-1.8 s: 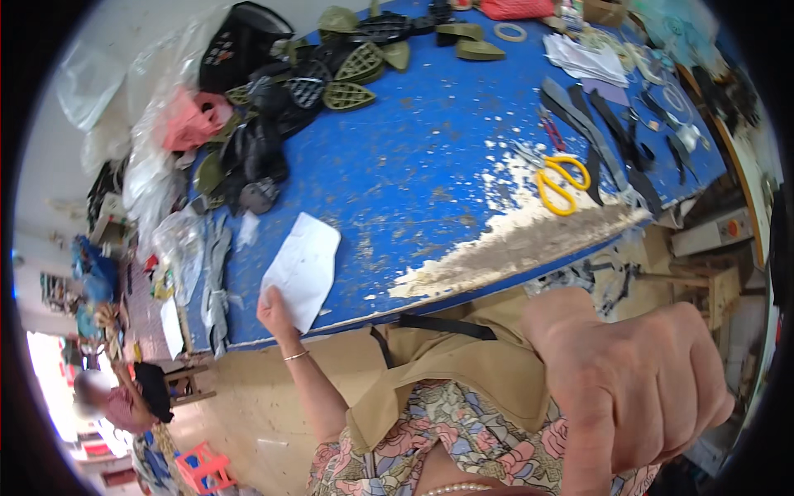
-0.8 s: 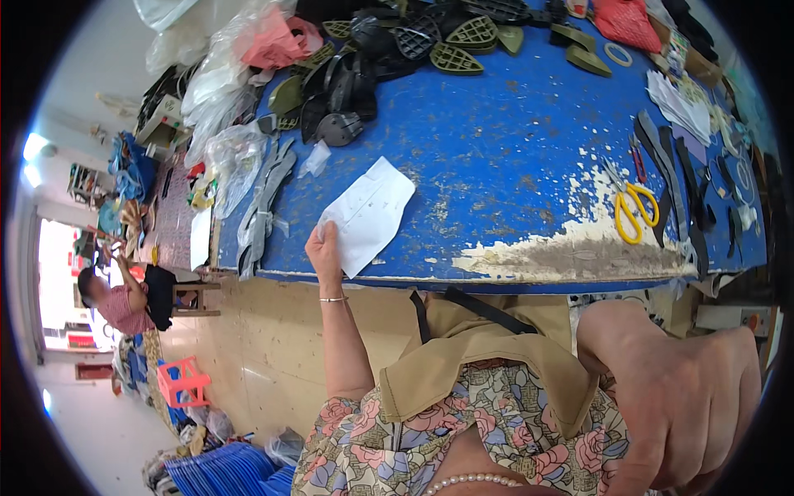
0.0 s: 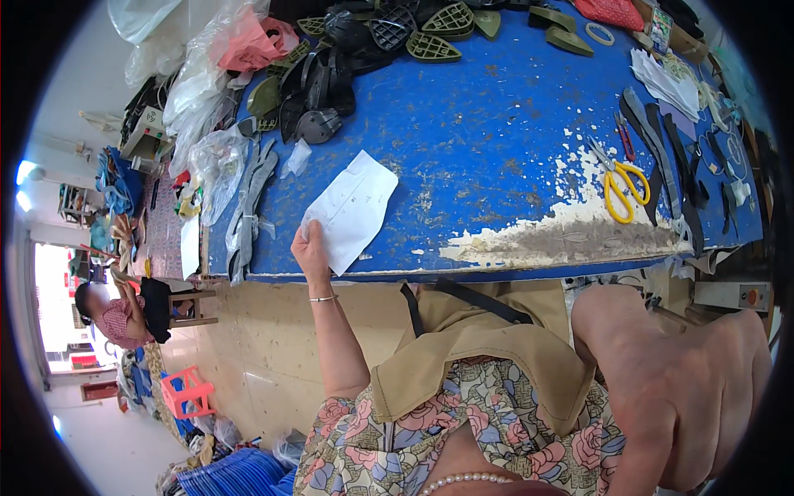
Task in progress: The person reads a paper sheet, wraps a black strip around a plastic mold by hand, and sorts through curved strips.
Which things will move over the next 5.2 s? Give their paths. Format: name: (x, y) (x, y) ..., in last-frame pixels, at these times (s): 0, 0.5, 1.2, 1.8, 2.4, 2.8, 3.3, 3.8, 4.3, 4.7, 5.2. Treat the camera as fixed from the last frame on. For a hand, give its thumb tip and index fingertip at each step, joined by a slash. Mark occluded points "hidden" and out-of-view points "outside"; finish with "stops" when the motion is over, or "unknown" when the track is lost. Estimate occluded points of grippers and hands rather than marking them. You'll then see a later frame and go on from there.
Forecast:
white paper sheet: (351, 211) (342, 211) (343, 208) (344, 209) (340, 208) (335, 211) (374, 229) (383, 241) (389, 243) (394, 249) (400, 241)
green plastic mold: (488, 24) (488, 24) (488, 24) (488, 24) (488, 24) (488, 24) (488, 24) (488, 24) (488, 24) (488, 24) (469, 42)
green plastic mold: (552, 17) (552, 17) (552, 17) (552, 17) (552, 17) (552, 17) (552, 17) (552, 20) (479, 95) (484, 164) (484, 164)
green plastic mold: (568, 41) (568, 41) (568, 41) (568, 41) (568, 41) (568, 41) (568, 41) (568, 41) (520, 106) (506, 115) (506, 115)
black plastic mold: hidden hidden hidden hidden hidden hidden hidden hidden (464, 84) (400, 168) (400, 168)
green plastic mold: (432, 48) (432, 48) (432, 48) (432, 48) (432, 48) (432, 48) (432, 48) (432, 48) (432, 48) (432, 48) (429, 74)
green plastic mold: (448, 20) (448, 20) (448, 20) (448, 20) (448, 20) (448, 20) (448, 20) (448, 20) (448, 20) (448, 20) (437, 39)
black plastic mold: hidden hidden hidden hidden hidden hidden outside outside outside outside (493, 30)
left hand: (313, 221)/(319, 217) (312, 221)/(318, 221) (309, 220)/(314, 215) (309, 220)/(315, 216) (306, 221)/(311, 215) (307, 222)/(313, 216) (328, 245)/(333, 247) (337, 257)/(341, 255) (345, 247)/(346, 248) (346, 249)/(346, 252) (352, 244)/(352, 245)

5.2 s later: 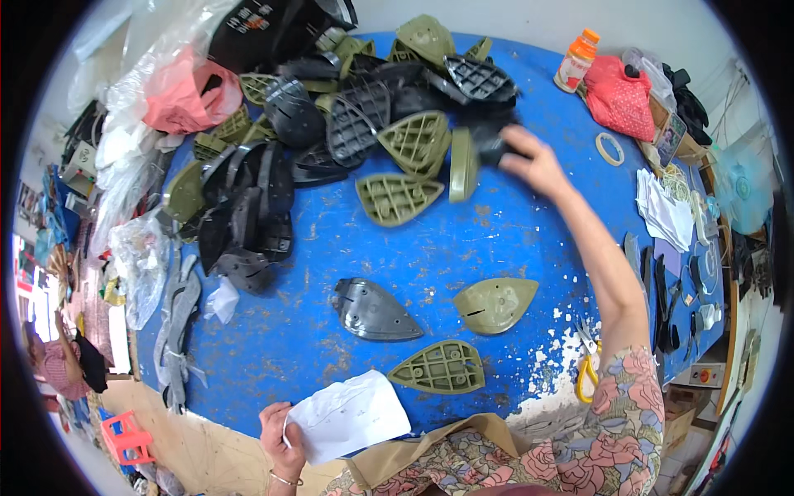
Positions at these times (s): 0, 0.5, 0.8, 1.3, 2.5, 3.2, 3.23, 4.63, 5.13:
white paper sheet: (349, 417) (347, 419) (349, 421) (347, 396) (273, 389) (260, 398) (259, 396) (256, 408) (256, 408)
green plastic mold: (462, 164) (430, 383) stops
black plastic mold: (375, 310) (375, 310) (375, 310) (375, 310) (375, 310) (336, 338) (331, 342) (313, 380) (313, 380)
green plastic mold: (397, 198) (310, 248) stops
green plastic mold: (416, 141) (374, 210) (374, 210) (374, 210) hidden hidden hidden hidden hidden
black plastic mold: (494, 143) (353, 297) stops
black plastic mold: (479, 78) (479, 78) (480, 129) hidden hidden hidden hidden hidden hidden
bunch of black and green molds: hidden (438, 72) (434, 84) (450, 173) (369, 215) stops
left hand: (296, 423)/(295, 415) (300, 424)/(298, 415) (304, 425)/(300, 418) (298, 409)/(293, 401) (232, 392)/(232, 391) (327, 426)/(305, 403) (326, 424)/(304, 400) unknown
right hand: (501, 164)/(502, 137) (503, 54)/(521, 59) (458, 71)/(465, 85) (474, 158)/(470, 124) (388, 401)/(375, 381) (357, 386)/(345, 330) (356, 391)/(343, 334) (541, 422)/(528, 421) (553, 399)/(542, 399)

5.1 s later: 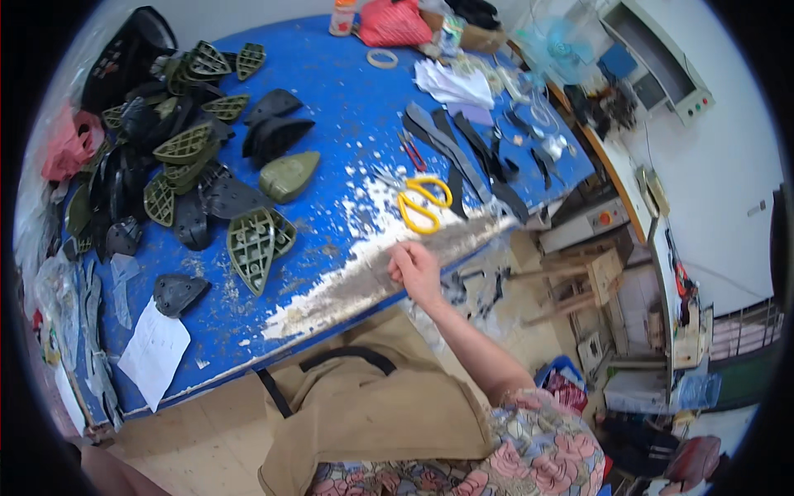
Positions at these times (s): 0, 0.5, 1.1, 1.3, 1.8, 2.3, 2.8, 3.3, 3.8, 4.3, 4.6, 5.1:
curved black strip: hidden hidden hidden hidden hidden hidden hidden (481, 163) (493, 158) (511, 141) (418, 224) (319, 293)
short black strip: hidden hidden (496, 147) (496, 147) (496, 147) (493, 153) (547, 122) hidden hidden hidden hidden hidden
right hand: (395, 247)/(388, 253) (401, 247)/(393, 245) (504, 171)/(504, 168) (525, 170)/(524, 165) (493, 176)/(501, 166) (500, 169)/(504, 162) (545, 117)/(551, 111) (481, 163)/(493, 155) (494, 156)/(501, 145) (510, 140)/(512, 122) (424, 231)/(420, 200) (317, 297)/(313, 287)

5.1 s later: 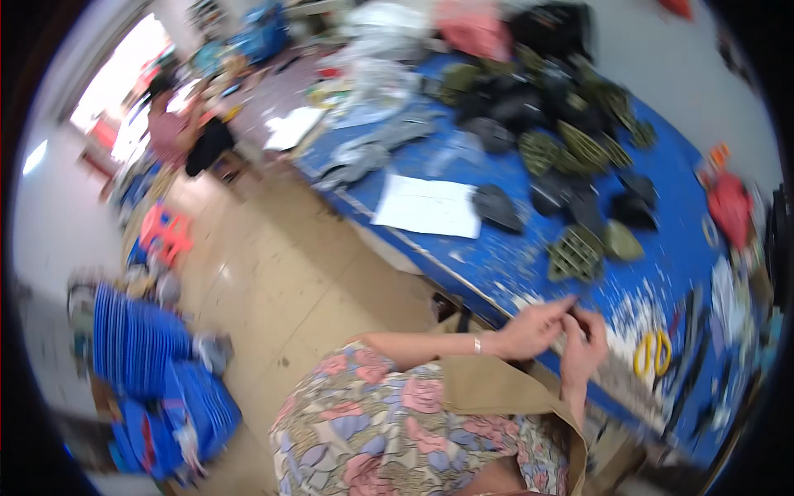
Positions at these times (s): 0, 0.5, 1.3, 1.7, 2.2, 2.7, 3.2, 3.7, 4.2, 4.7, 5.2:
curved black strip: (573, 322) (564, 309) (566, 309) (563, 312) (605, 341) hidden (603, 388) (585, 349) (558, 386) (539, 326) (491, 345)
curved black strip: hidden hidden hidden hidden (599, 302) (686, 281) (653, 304) stops
left hand: (559, 321)/(568, 300) (561, 312)/(580, 276) (561, 318)/(580, 280) (565, 309)/(577, 282) (576, 285)/(583, 280) (667, 281)/(666, 281) (620, 326)/(630, 334) (593, 289)/(605, 288) (539, 357)/(567, 304) (514, 322)/(540, 303) (486, 333)/(487, 329)
right hand: (569, 322)/(575, 316) (571, 305)/(573, 298) (572, 308)/(572, 302) (572, 307)/(572, 305) (632, 349)/(630, 344) unknown

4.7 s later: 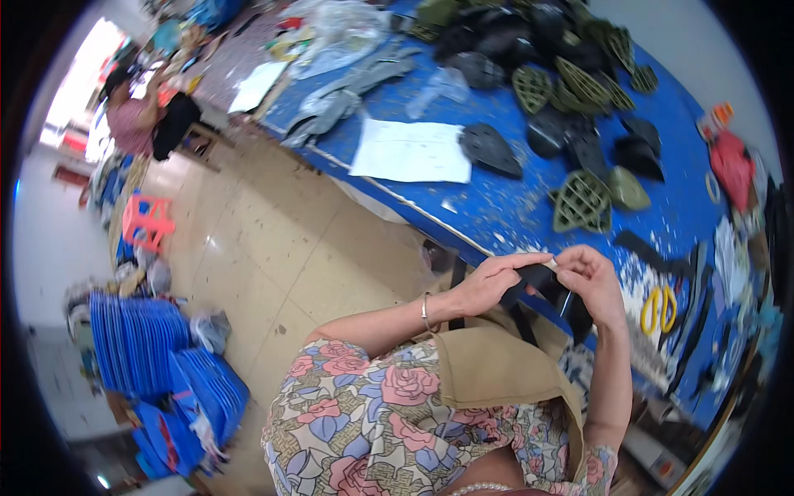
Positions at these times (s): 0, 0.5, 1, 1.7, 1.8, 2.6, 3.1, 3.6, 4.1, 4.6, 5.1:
green plastic mold: (579, 202) (575, 205) (607, 191) (670, 232) (686, 261) (560, 326) (552, 321) (551, 322) (567, 306) (565, 290) (562, 286)
curved black strip: (546, 283) (493, 303) (502, 298) (555, 280) (603, 274) (558, 262) (555, 268) (555, 270) (564, 257) (573, 247) (578, 243)
left hand: (519, 280)/(545, 257) (487, 290)/(487, 285) (496, 299)/(505, 301) (552, 287)/(565, 283) (592, 285)/(607, 279) (537, 270)/(537, 280) (537, 277)/(547, 284) (537, 276)/(546, 285) (514, 274)/(515, 277) (507, 286)/(510, 289) (513, 293)/(512, 296)
right hand: (562, 273)/(561, 259) (589, 222)/(563, 195) (596, 200)/(620, 175) (701, 225)/(678, 203) (716, 268)/(701, 236) (558, 305)/(564, 258) (547, 300)/(553, 253) (546, 301)/(552, 252) (567, 281)/(577, 249) (570, 269)/(585, 241) (568, 267)/(587, 239)

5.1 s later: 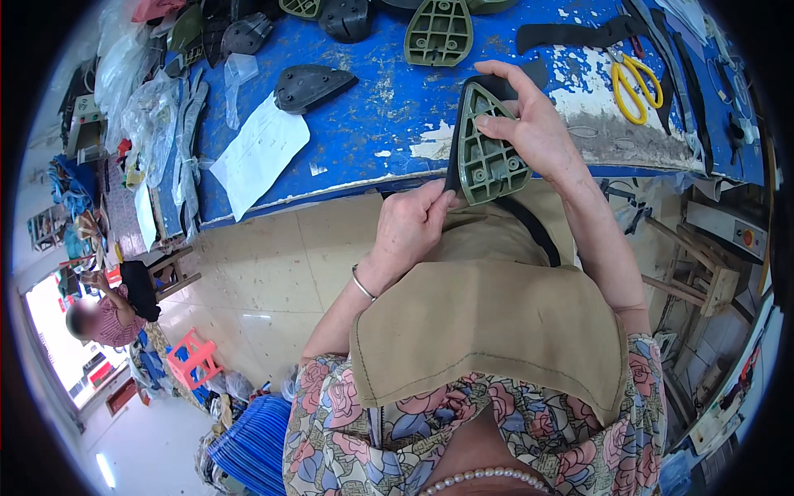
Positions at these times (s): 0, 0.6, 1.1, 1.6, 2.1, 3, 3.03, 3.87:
green plastic mold: (490, 148) (479, 135) (476, 129) (502, 123) (497, 121) (485, 132) (487, 131) (479, 129)
curved black strip: (471, 87) (469, 70) (467, 62) (527, 44) (525, 46) (501, 65) (505, 61) (511, 54)
left hand: (448, 193)/(451, 195) (453, 192)/(451, 198) (453, 185)/(465, 173) (431, 165)/(471, 165) (457, 181)/(460, 150) (427, 190)/(441, 165) (423, 190)/(441, 167) (430, 161)/(443, 156)
right hand: (480, 122)/(479, 74) (478, 112)/(479, 60) (481, 107)/(485, 47) (511, 101)/(563, 32) (509, 93)/(560, 27) (486, 116)/(546, 44) (489, 115)/(555, 42) (484, 112)/(533, 42)

